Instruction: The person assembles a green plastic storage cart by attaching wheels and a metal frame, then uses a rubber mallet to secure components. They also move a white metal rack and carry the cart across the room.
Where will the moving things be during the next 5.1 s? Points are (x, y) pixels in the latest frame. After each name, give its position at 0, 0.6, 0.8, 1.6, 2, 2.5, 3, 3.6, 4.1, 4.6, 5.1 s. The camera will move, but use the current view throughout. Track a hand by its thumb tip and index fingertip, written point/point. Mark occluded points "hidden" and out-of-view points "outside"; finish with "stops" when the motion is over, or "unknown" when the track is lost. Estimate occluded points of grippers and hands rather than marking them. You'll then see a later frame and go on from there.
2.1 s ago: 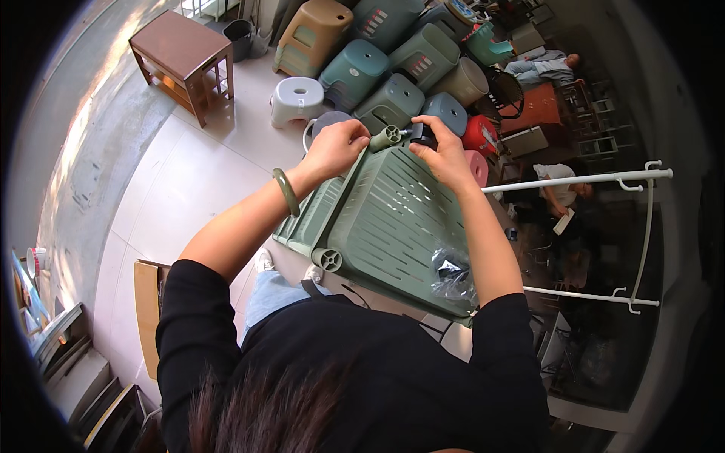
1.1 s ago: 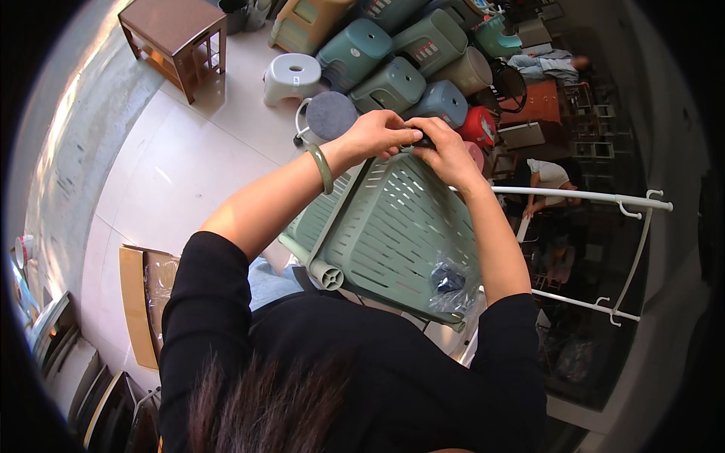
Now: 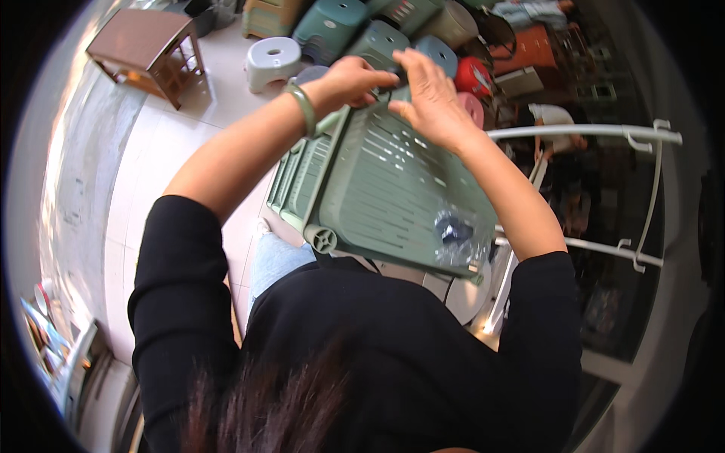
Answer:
black caster wheel: (389, 86) (380, 70) stops
black caster wheel: (459, 232) (459, 232) (462, 222) (450, 209) (495, 236) (490, 276) (486, 276) (485, 276) (479, 275) stops
small clear plastic bag: (457, 234) (454, 237) (453, 220) (436, 209) (453, 213) (446, 212) stops
left hand: (398, 81)/(377, 86) (449, 245)/(465, 218) (436, 214)/(442, 205) (417, 201)/(429, 200) (422, 192)/(437, 190) (467, 274)/(480, 273) (456, 271)/(464, 266) (470, 268)/(469, 260) (480, 275)/(470, 258) (481, 266)/(472, 250) (482, 274)/(469, 258)
right hand: (396, 101)/(401, 55) (467, 233)/(462, 217) (460, 231)/(465, 213) (451, 201)/(455, 185) (499, 227)/(494, 216) (500, 271)/(488, 261) (480, 279)/(482, 261) (475, 279)/(481, 262) (470, 278)/(479, 263) (469, 273)/(477, 261) (485, 272)/(485, 253)

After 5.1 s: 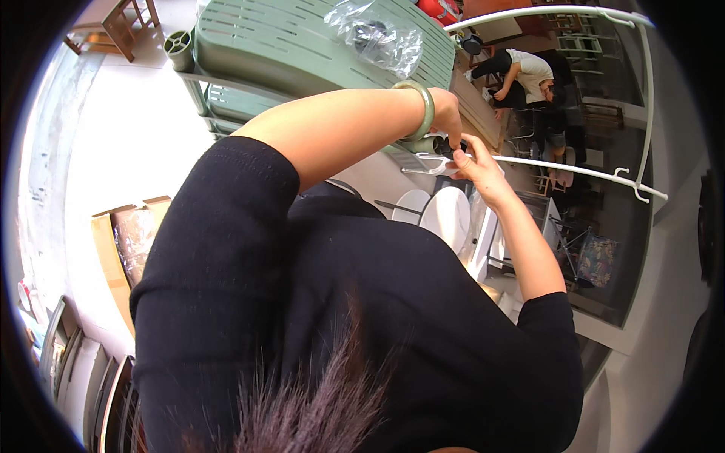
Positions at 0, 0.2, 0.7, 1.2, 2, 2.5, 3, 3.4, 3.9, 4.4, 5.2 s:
black caster wheel: (373, 36) (373, 36) (373, 36) (373, 36) (388, 35) (379, 48) (362, 35) (305, 30) (220, 21) (201, 24) (212, 25)
small clear plastic bag: (375, 36) (375, 36) (375, 36) (375, 36) (352, 23) (332, 26) (299, 52) (269, 80) (203, 161) stops
left hand: (452, 152)/(430, 133) (454, 153)/(436, 133) (449, 148)/(437, 133) (427, 79)/(416, 71) outside/(338, 1) outside (323, 31)/(319, 19) (272, 48)/(268, 37) (189, 61)/(182, 50) (182, 57)/(193, 50) (209, 24)/(210, 35)
right hand: (455, 149)/(455, 135) (453, 146)/(448, 137) (442, 156)/(446, 140) (448, 103)/(442, 86) (373, 42)/(389, 24) (378, 45)/(369, 27) (394, 5)/(346, 8) outside/(290, 20) (200, 32)/(208, 22) (194, 48)/(187, 23) (226, 39)/(200, 20)

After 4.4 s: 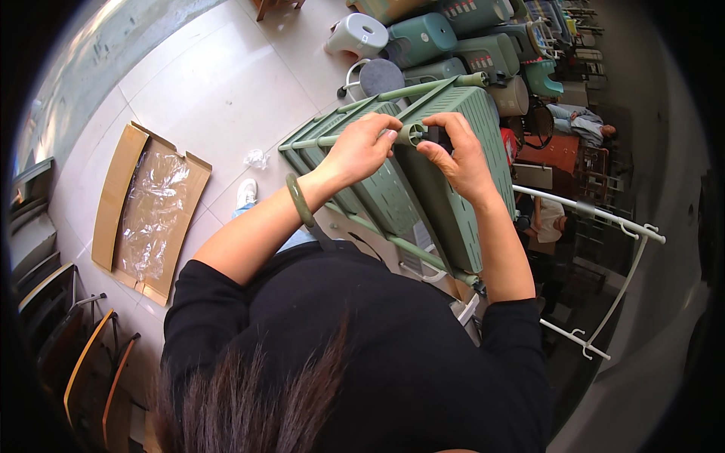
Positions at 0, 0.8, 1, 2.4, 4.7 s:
green plastic storage cart: (413, 176) (413, 176) (413, 176) (395, 139) (406, 165)
black caster wheel: (435, 136) (433, 137) (425, 140) (371, 90) hidden
left hand: (395, 133)/(398, 129) (440, 144)/(417, 131) (435, 146)/(420, 134) (402, 266)/(408, 241) (451, 104)/(453, 98)
right hand: (419, 147)/(427, 122) (429, 152)/(430, 125) (430, 150)/(426, 126) (416, 276)/(410, 274) (348, 216)/(358, 210)

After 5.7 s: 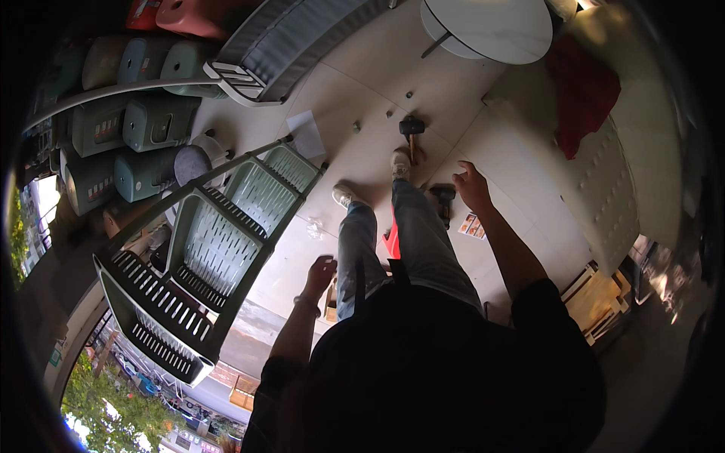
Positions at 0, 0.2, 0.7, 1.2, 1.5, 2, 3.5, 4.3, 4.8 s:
printed instruction sheet: (306, 134) (306, 134) (306, 134) (306, 134) (306, 134) (311, 135) (321, 163) (157, 328) (172, 345)
small green end cap: (389, 113) (389, 113) (394, 121) hidden hidden hidden hidden hidden (156, 350)
small green end cap: (409, 95) (409, 95) (409, 95) (408, 95) (341, 126) (330, 137) hidden hidden (163, 406)
small green end cap: (357, 126) (357, 126) (357, 126) (362, 126) (351, 132) (332, 143) hidden hidden (171, 408)
left hand: (328, 271)/(328, 266) (358, 135)/(356, 131) (366, 136)/(356, 123) (363, 125)/(364, 121) (343, 119)/(352, 118) (335, 140)/(334, 140) (280, 193)/(284, 174) (211, 394)/(207, 392) (150, 387)/(145, 367)
right hand: (449, 178)/(455, 166) (423, 144)/(430, 131) (384, 121)/(392, 111) (411, 98)/(413, 98) (348, 133)/(348, 129) (316, 120)/(316, 113) (356, 129)/(362, 120) (138, 327)/(131, 314) (146, 369)/(133, 358)

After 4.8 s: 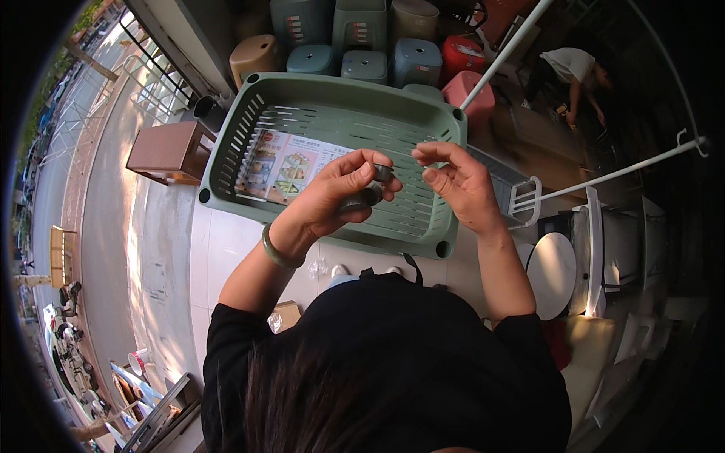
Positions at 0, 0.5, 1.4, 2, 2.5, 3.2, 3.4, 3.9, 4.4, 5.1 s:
small green end cap: (383, 173) (437, 188) (470, 120) (475, 126) stops
small green end cap: (372, 194) hidden hidden hidden (350, 125) (291, 118) (274, 115) (273, 79) stops
small green end cap: (360, 200) hidden hidden hidden (332, 132) (297, 146) (291, 147) hidden hidden (250, 176)
small green end cap: (349, 205) hidden hidden hidden (345, 140) hidden hidden hidden hidden hidden
left hand: (370, 163)/(390, 160) (448, 185)/(445, 175) (392, 175)/(385, 168) (400, 169)/(391, 170) (325, 97)/(356, 101) (298, 118)/(303, 121) (286, 122)/(295, 121) (298, 160)/(302, 156) (307, 164)/(310, 163) (237, 158)/(256, 140)
right hand: (425, 174)/(420, 150) (448, 198)/(433, 179) (469, 128)/(470, 115) (471, 85)/(475, 82) (357, 116)/(351, 97) (303, 125)/(291, 105) (287, 118)/(279, 104) (282, 81)/(272, 73) (252, 69)/(265, 56) (271, 179)/(245, 163)

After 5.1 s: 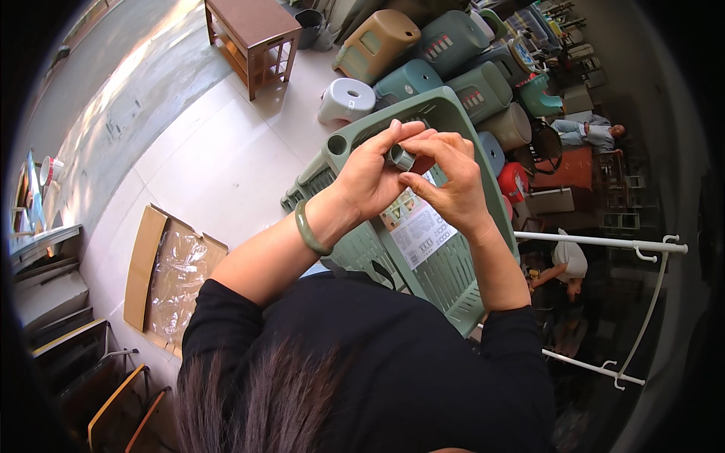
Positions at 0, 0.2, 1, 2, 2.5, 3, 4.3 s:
small green end cap: (401, 157) (410, 125) hidden (345, 152) stops
small green end cap: hidden (364, 170) (299, 201) (499, 322) (462, 354) (468, 355) (468, 355)
left hand: (392, 121)/(422, 129) (353, 136)/(378, 143) (292, 173)/(305, 180) (494, 309)/(491, 300) (451, 297)/(452, 295) (447, 293)/(442, 293) (370, 255)/(383, 236)
right hand: (408, 178)/(411, 144) (410, 142)/(412, 110) (286, 104)/(301, 70) (483, 324)/(501, 311) (448, 352)/(461, 340) (457, 347)/(474, 326) (460, 333)/(474, 316)

